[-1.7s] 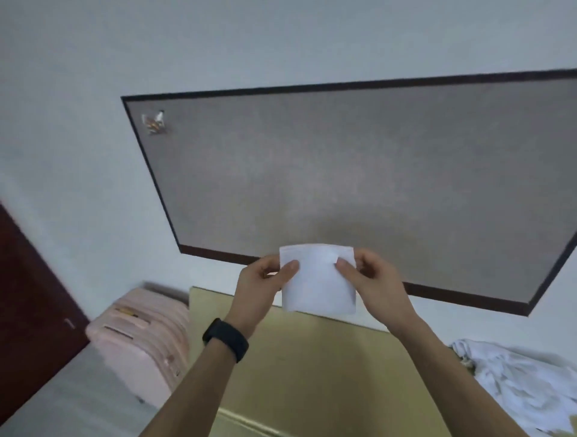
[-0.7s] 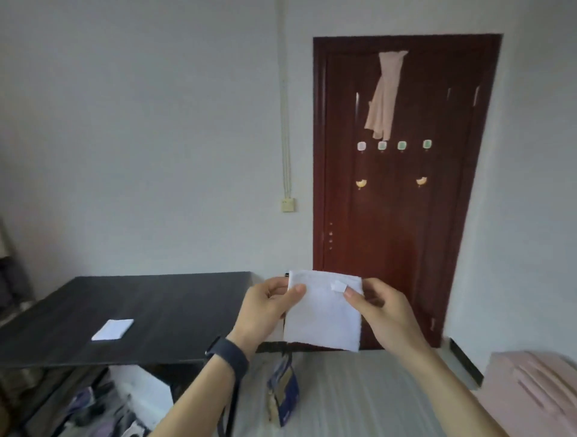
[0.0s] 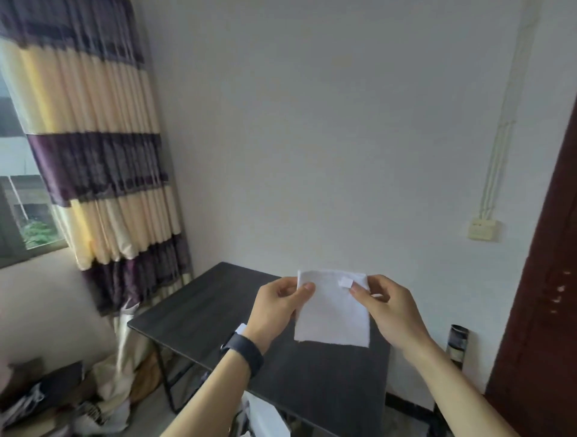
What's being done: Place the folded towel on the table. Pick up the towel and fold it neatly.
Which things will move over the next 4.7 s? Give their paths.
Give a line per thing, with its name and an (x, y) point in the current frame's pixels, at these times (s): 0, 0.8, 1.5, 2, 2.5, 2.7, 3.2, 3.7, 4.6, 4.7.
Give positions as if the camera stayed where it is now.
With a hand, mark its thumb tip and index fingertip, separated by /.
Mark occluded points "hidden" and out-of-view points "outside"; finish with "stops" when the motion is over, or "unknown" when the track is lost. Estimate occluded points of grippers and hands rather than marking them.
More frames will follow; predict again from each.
small white towel with a tag: (332, 308) (276, 331) (273, 347) (274, 343) (274, 343) (274, 343) (274, 343) hidden hidden hidden
left hand: (311, 284)/(313, 291) (273, 327)/(272, 328) (267, 343)/(268, 335) (269, 349)/(270, 334) (269, 348)/(272, 335) (275, 338)/(278, 326) (387, 317)/(397, 299) unknown
right hand: (352, 286)/(355, 291) (288, 327)/(289, 329) (284, 343)/(292, 344) (281, 355)/(290, 349) (279, 351)/(289, 348) (286, 343)/(294, 333) (415, 335)/(432, 330) unknown

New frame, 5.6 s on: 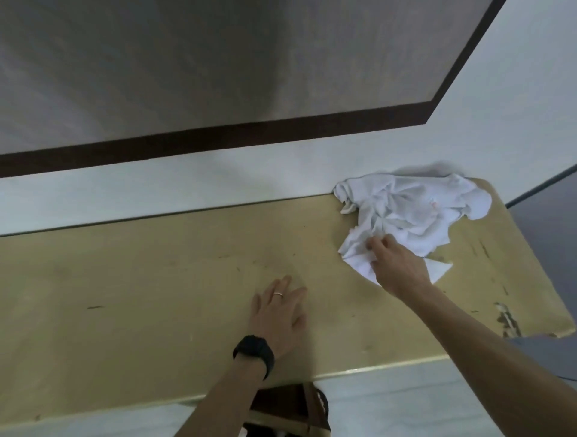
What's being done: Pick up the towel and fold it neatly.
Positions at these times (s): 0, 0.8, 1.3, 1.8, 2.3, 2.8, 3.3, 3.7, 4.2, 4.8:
small white towel with an orange mark: (383, 261) (262, 297) (159, 273) (214, 366) (225, 345) (229, 341) (231, 339) (216, 330) (218, 334) (211, 320)
left hand: (302, 312)/(304, 285) (219, 269)/(228, 266) (94, 252)/(108, 245) (169, 413)/(176, 402) (180, 317)/(182, 311) (185, 311)/(186, 308) (219, 344)/(215, 312) (207, 303)/(234, 277) (200, 402)/(212, 378) (204, 302)/(204, 306)
right hand: (377, 260)/(372, 243) (319, 277)/(327, 274) (285, 255)/(289, 250) (294, 399)/(296, 397) (295, 307)/(295, 307) (295, 303)/(298, 305) (262, 338)/(279, 309) (248, 379)/(255, 357) (270, 385)/(248, 374) (248, 294)/(248, 299)

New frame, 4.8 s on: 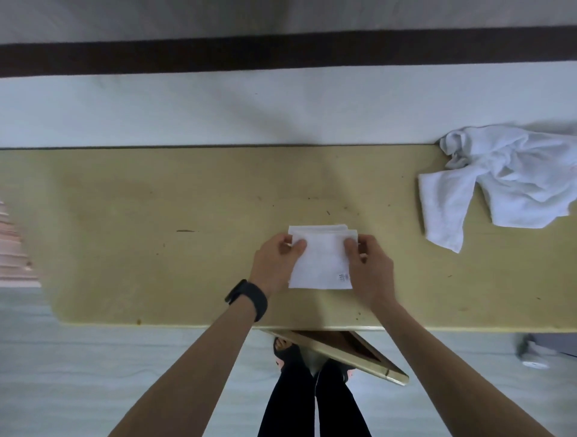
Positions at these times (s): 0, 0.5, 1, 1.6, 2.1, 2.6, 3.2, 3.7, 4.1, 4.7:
small white towel with an orange mark: (322, 258) (318, 253) (319, 253) hidden hidden hidden hidden hidden outside outside
left hand: (304, 240)/(298, 244) (293, 229)/(284, 237) (302, 239)/(289, 236) unknown
right hand: (351, 238)/(348, 243) (344, 226)/(351, 239) (332, 242)/(340, 243) unknown

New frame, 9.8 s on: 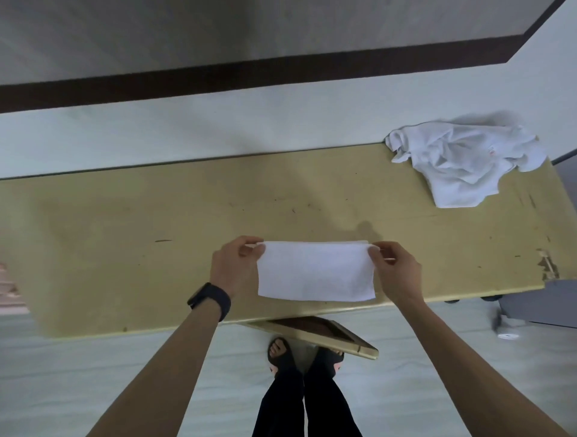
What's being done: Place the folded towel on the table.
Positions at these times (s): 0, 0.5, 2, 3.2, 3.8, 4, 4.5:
small plain white towel: (316, 270) (316, 270) (306, 262) (300, 242) (304, 241) (298, 216) (14, 259)
left hand: (262, 244)/(263, 241) (265, 242)/(265, 240) (271, 319)/(292, 299) (279, 221)/(274, 231) (284, 228)/(276, 227) (279, 214)/(267, 197) outside
right hand: (375, 248)/(373, 246) (369, 242)/(366, 242) (344, 313)/(323, 303) (324, 216)/(329, 225) (315, 228)/(321, 230) (315, 218)/(320, 215) (63, 183)/(109, 208)

